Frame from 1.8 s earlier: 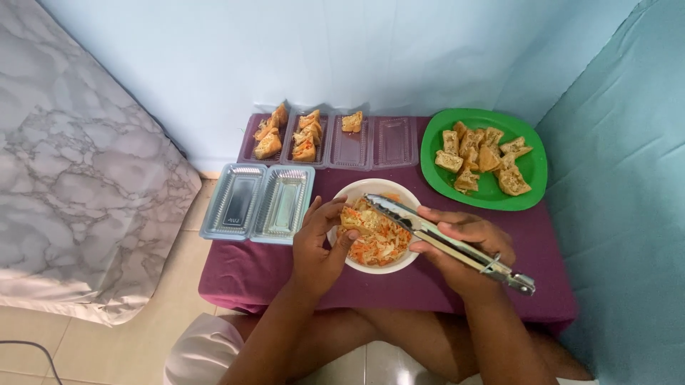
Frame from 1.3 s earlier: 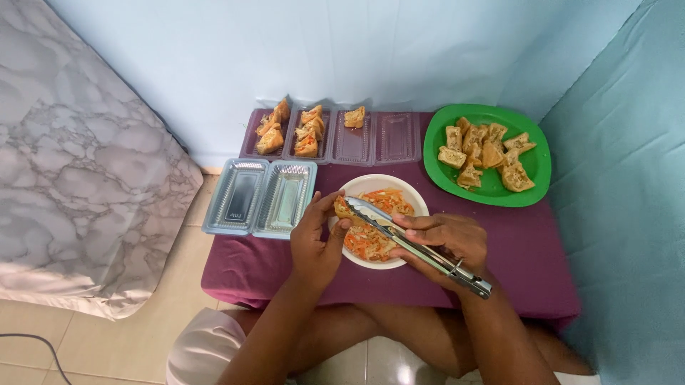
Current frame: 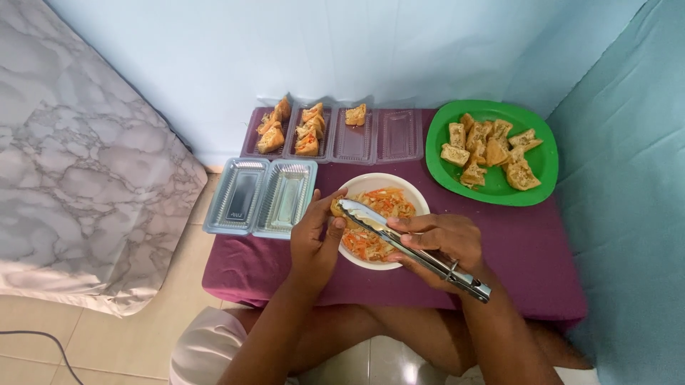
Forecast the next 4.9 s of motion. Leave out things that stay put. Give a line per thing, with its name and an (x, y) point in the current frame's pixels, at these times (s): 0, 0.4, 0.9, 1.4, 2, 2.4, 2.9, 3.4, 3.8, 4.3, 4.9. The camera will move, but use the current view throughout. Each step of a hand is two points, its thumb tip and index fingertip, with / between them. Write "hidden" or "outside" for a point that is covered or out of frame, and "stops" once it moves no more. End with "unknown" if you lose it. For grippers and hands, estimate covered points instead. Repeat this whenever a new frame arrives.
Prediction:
metal tongs: (409, 246) (413, 244) (413, 245) (412, 247) (438, 258) (412, 260) (430, 251) (438, 256) (432, 254) (435, 247) (410, 258)
left hand: (339, 217)/(344, 190) (352, 230)/(341, 184) (350, 222)/(334, 185) (362, 227)/(339, 189) (357, 227)/(336, 191) (357, 225)/(339, 189) (346, 224)/(328, 188) (346, 222)/(323, 187) (350, 224)/(327, 189) (351, 224)/(330, 191) (349, 230)/(334, 195)
right hand: (391, 251)/(403, 244) (391, 246)/(404, 236) (391, 249)/(405, 239) (393, 247)/(406, 242) (404, 248)/(424, 246) (389, 257)/(399, 251) (396, 262)/(421, 246) (402, 267)/(433, 247) (397, 261)/(424, 246) (376, 258)/(414, 249) (385, 266)/(388, 250)

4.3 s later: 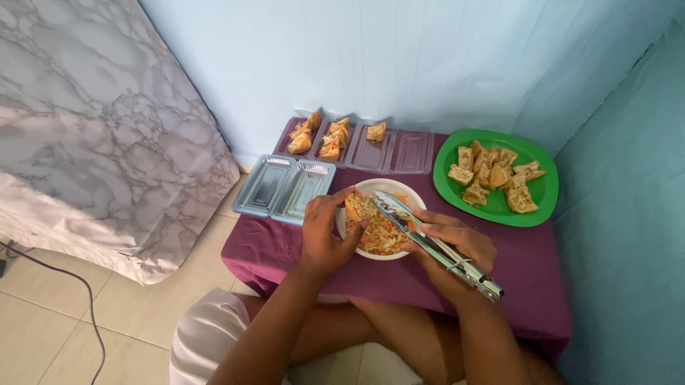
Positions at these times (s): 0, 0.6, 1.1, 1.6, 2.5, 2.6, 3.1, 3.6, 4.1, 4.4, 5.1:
metal tongs: (433, 242) (411, 249) (420, 241) (418, 245) (425, 239) (416, 240) (442, 238) (405, 231) (439, 215) (448, 213) (402, 229)
right hand: (382, 246)/(416, 241) (388, 254)/(393, 239) (397, 247)/(405, 232) (393, 255)/(399, 238) (398, 247)/(407, 229) (393, 248)/(400, 233) (412, 249)/(423, 225) (393, 252)/(398, 216) (407, 216)/(421, 206) (416, 215)/(432, 205) (391, 243)/(396, 219)

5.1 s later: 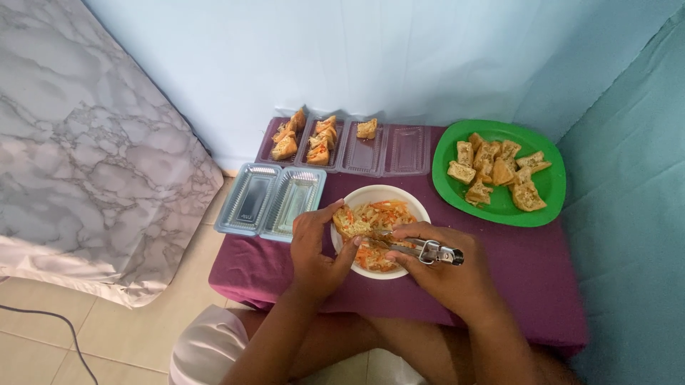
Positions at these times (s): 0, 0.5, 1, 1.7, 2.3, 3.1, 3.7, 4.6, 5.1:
metal tongs: (405, 246) (467, 232) (455, 234) (423, 271) (449, 252) (452, 227) (452, 239) (403, 274) (404, 276)
right hand: (393, 262)/(398, 235) (436, 244)/(460, 223) (424, 253)/(451, 224) (398, 277)/(401, 268) (413, 265)/(435, 237) (419, 231)/(435, 225) (410, 246)/(434, 232) (386, 270)/(386, 267) (387, 273)/(383, 273)

